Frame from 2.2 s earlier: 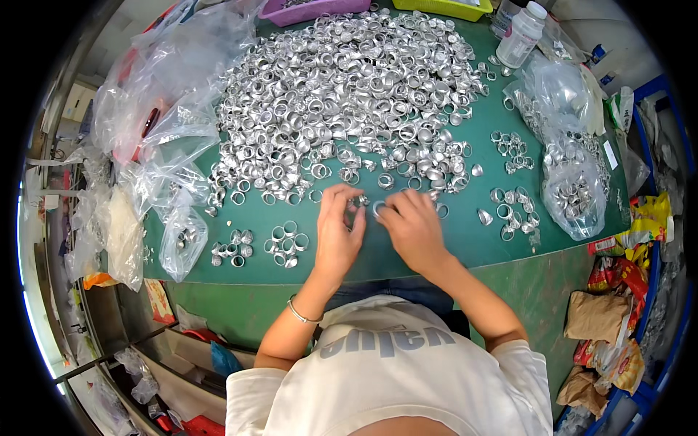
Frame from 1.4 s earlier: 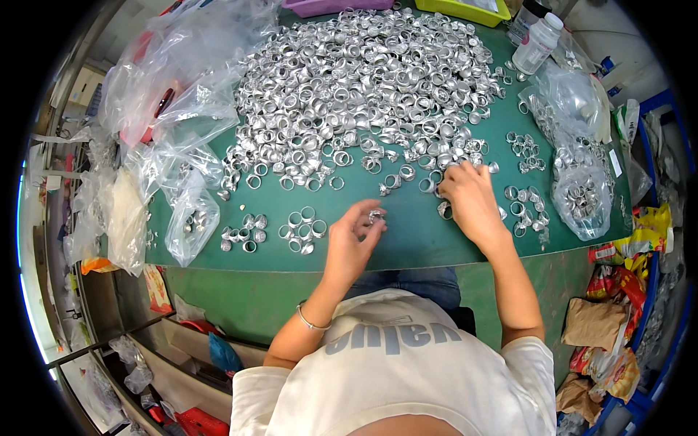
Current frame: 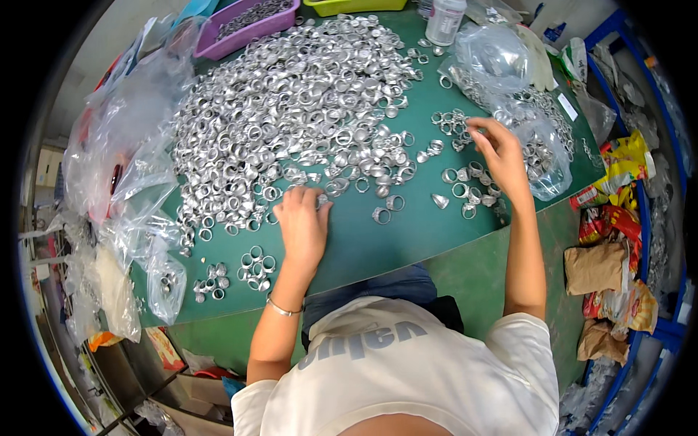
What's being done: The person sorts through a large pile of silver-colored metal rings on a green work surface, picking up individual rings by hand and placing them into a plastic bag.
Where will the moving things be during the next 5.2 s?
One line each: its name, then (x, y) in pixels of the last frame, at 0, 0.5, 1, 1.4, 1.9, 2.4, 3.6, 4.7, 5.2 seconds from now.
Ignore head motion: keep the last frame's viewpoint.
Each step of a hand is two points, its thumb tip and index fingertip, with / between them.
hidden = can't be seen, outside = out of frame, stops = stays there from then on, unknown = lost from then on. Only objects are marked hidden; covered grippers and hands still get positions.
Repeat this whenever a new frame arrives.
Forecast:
silver ring: (323, 201) (314, 212) stops
silver ring: hidden hidden hidden hidden hidden (325, 152) (408, 186) (349, 215) (357, 202)
silver ring: hidden hidden hidden hidden hidden hidden hidden (381, 144) (376, 196)
handful of silver rings: (474, 189) (474, 189) (462, 190) (458, 189) (475, 186) stops
left hand: (327, 206)/(320, 191) (434, 217)/(439, 183) (440, 207)/(446, 172) (439, 211)/(440, 191) (378, 182)/(383, 161) (335, 157)/(327, 145) (398, 176)/(406, 182) (349, 214)/(352, 204) (360, 207)/(361, 194)
right hand: (471, 137)/(470, 128) (494, 196)/(493, 181) (473, 193)/(474, 172) (473, 195)/(476, 176) (441, 163)/(439, 143) (409, 140)/(400, 125) (413, 181)/(404, 172) (389, 144)/(384, 140) (377, 192)/(372, 189)

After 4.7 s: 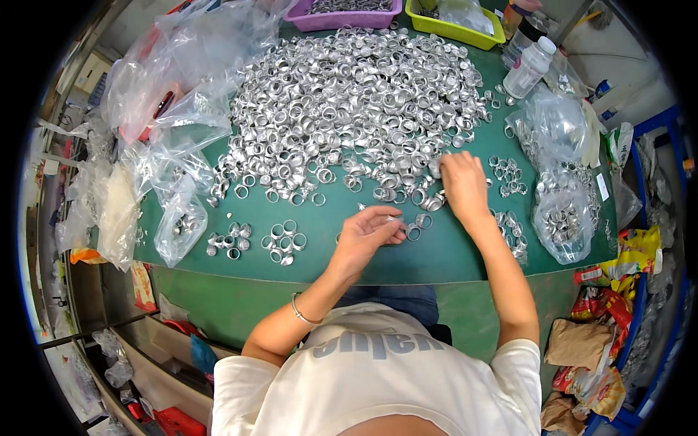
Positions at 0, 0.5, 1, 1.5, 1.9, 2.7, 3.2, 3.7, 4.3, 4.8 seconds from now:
silver ring: (342, 239) (342, 239) (360, 212) (376, 218) (370, 207) (382, 200) (328, 216) (256, 231) (260, 238) (270, 250)
silver ring: (393, 221) (406, 212) hidden hidden hidden hidden hidden hidden hidden hidden
silver ring: (438, 167) (424, 212) (463, 179) (465, 180) (465, 180) (465, 180) hidden hidden hidden hidden
left hand: (394, 221)/(398, 212) (408, 218)/(411, 206) (361, 219)/(360, 211) (379, 228)/(376, 218) (371, 213)/(377, 200) (394, 203)/(393, 201) (322, 225)/(320, 218) (255, 239)/(252, 236) (271, 241)/(270, 221) (269, 246)/(291, 232)
right hand: (445, 169)/(443, 165) (425, 209)/(422, 205) (462, 196)/(466, 196) (447, 225)/(457, 221) (414, 182)/(415, 178) (451, 206)/(450, 205) (368, 239)/(367, 240) (293, 208)/(294, 208) (326, 221)/(318, 206) (319, 243)/(313, 229)

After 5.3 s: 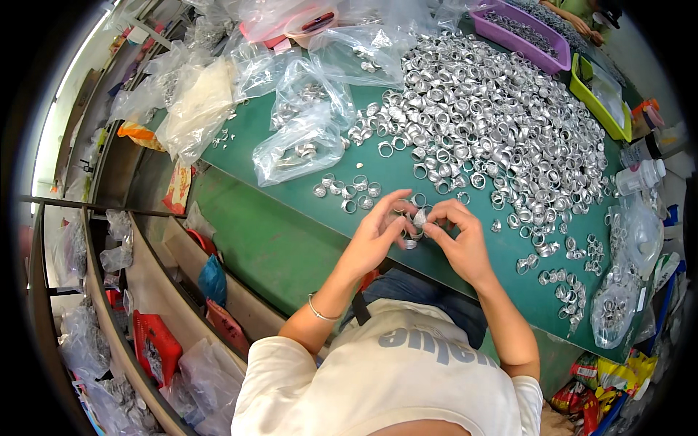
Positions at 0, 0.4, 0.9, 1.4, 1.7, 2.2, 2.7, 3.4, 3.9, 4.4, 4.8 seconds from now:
silver ring: (419, 219) (352, 170) hidden hidden hidden hidden hidden hidden hidden hidden hidden
silver ring: hidden hidden hidden (420, 169) (415, 177) (445, 211) (570, 286) hidden hidden hidden hidden
silver ring: hidden hidden hidden (430, 171) (433, 172) (459, 215) (573, 291) hidden hidden hidden hidden
left hand: (406, 219)/(410, 193) (348, 181)/(356, 167) (393, 190)/(390, 172) (419, 179)/(418, 162) (410, 178)/(415, 158) (432, 210)/(447, 191) (552, 282)/(574, 281) (541, 306)/(571, 272) (543, 307)/(577, 283) (550, 295)/(573, 280) (552, 290)/(571, 277)
right hand: (424, 229)/(425, 223) (443, 188)/(445, 180) (433, 172)/(434, 168) (430, 177)/(433, 166) (436, 179)/(439, 173) (460, 211)/(449, 208) (574, 288)/(574, 281) (574, 306)/(586, 292) (542, 319)/(581, 282) (551, 303)/(571, 284) (555, 296)/(569, 283)

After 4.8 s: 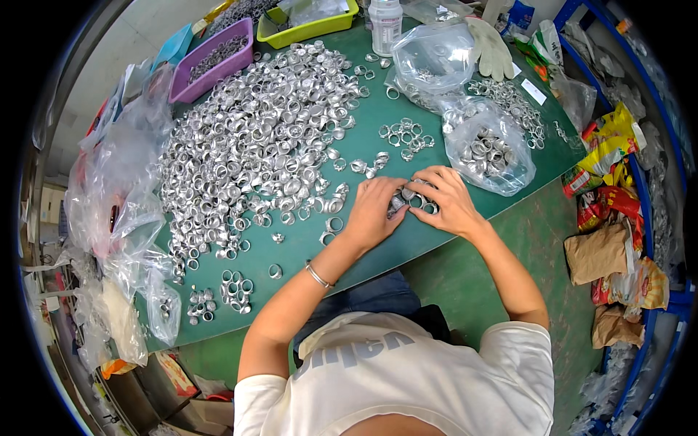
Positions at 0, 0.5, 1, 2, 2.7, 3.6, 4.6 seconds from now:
handful of silver rings: (414, 199) (424, 197) (427, 197) (426, 193) (419, 202) (439, 199) (434, 199)
left hand: (405, 208)/(405, 182) (408, 207)/(408, 196) (373, 180)/(385, 187) (363, 204)/(364, 187) (410, 222)/(410, 184) (415, 218)/(418, 187) (415, 217)/(421, 190)
right hand: (415, 209)/(412, 187) (415, 202)/(415, 184) (413, 203)/(414, 181) (444, 200)/(445, 165) (422, 217)/(417, 186) (463, 179)/(453, 184) (427, 214)/(437, 169)

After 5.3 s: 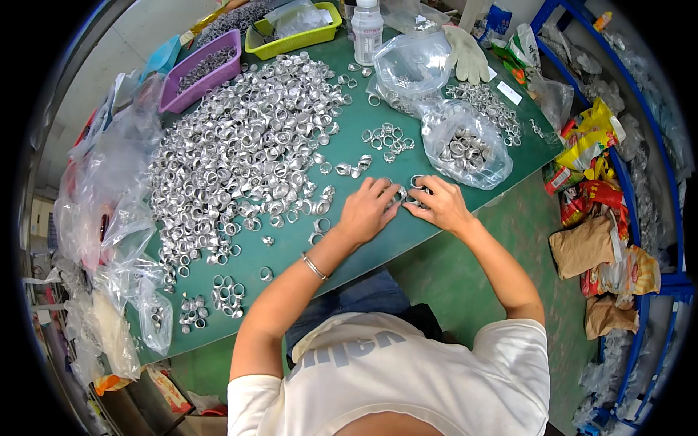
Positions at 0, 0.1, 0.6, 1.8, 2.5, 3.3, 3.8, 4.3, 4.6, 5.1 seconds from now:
handful of silver rings: (406, 194) (406, 192) (398, 178) (463, 164) (468, 153) hidden hidden hidden hidden hidden
silver ring: hidden hidden hidden hidden hidden (307, 235) (307, 235) (321, 238) (337, 241) (421, 186)
silver ring: hidden hidden hidden hidden hidden hidden (320, 245) (326, 246) (339, 245) (414, 191)
left hand: (396, 207)/(398, 187) (395, 204)/(397, 185) (385, 173)/(375, 162) (469, 154)/(469, 158) (454, 175)/(462, 152) (334, 236)/(326, 219) (330, 252)/(320, 233) (340, 255)/(329, 225) (355, 253)/(338, 213) (355, 193)/(357, 165)
right hand: (408, 204)/(414, 194) (408, 203)/(414, 193) (411, 199)/(420, 191) (482, 150)/(479, 136) (480, 181)/(483, 164) (358, 195)/(346, 187) (351, 234)/(346, 218) (352, 242)/(344, 224) (362, 249)/(347, 229) (418, 192)/(421, 179)

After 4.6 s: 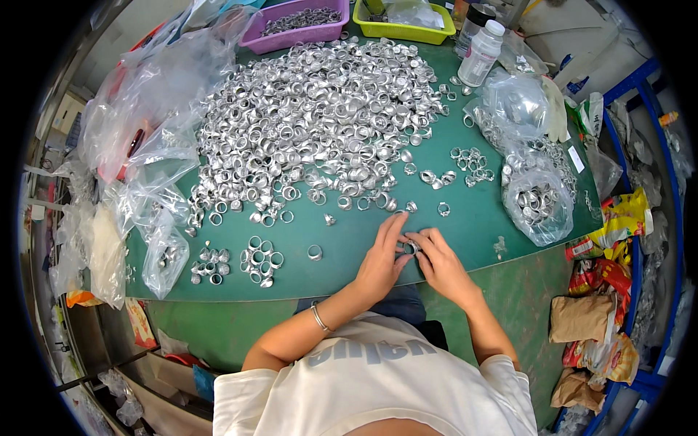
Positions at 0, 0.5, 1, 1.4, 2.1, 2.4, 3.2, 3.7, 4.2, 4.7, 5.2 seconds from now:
silver ring: (413, 246) (492, 219) (495, 220) (495, 220) (495, 220) (495, 220) (495, 220) hidden hidden hidden hidden
silver ring: (402, 247) (480, 220) (480, 219) (480, 219) (480, 219) (480, 219) (480, 219) hidden hidden hidden hidden
silver ring: hidden hidden (418, 195) (412, 209) (417, 224) (419, 232) (395, 231) hidden hidden hidden hidden
left hand: (407, 259)/(409, 216) (425, 202)/(439, 176) (417, 208)/(416, 181) (410, 217)/(410, 199) (417, 234)/(420, 213) (419, 243)/(423, 220) (393, 241)/(399, 222) (463, 233)/(472, 218) (427, 213)/(431, 206) (415, 201)/(422, 181) (391, 221)/(406, 203)
right hand: (416, 258)/(411, 234) (480, 221)/(486, 210) (428, 210)/(427, 189) (422, 219)/(422, 205) (428, 230)/(425, 227) (429, 237)/(427, 235) (422, 214)/(425, 202) (485, 236)/(485, 212) (454, 184)/(455, 160) (469, 173)/(466, 164) (473, 171)/(472, 158)

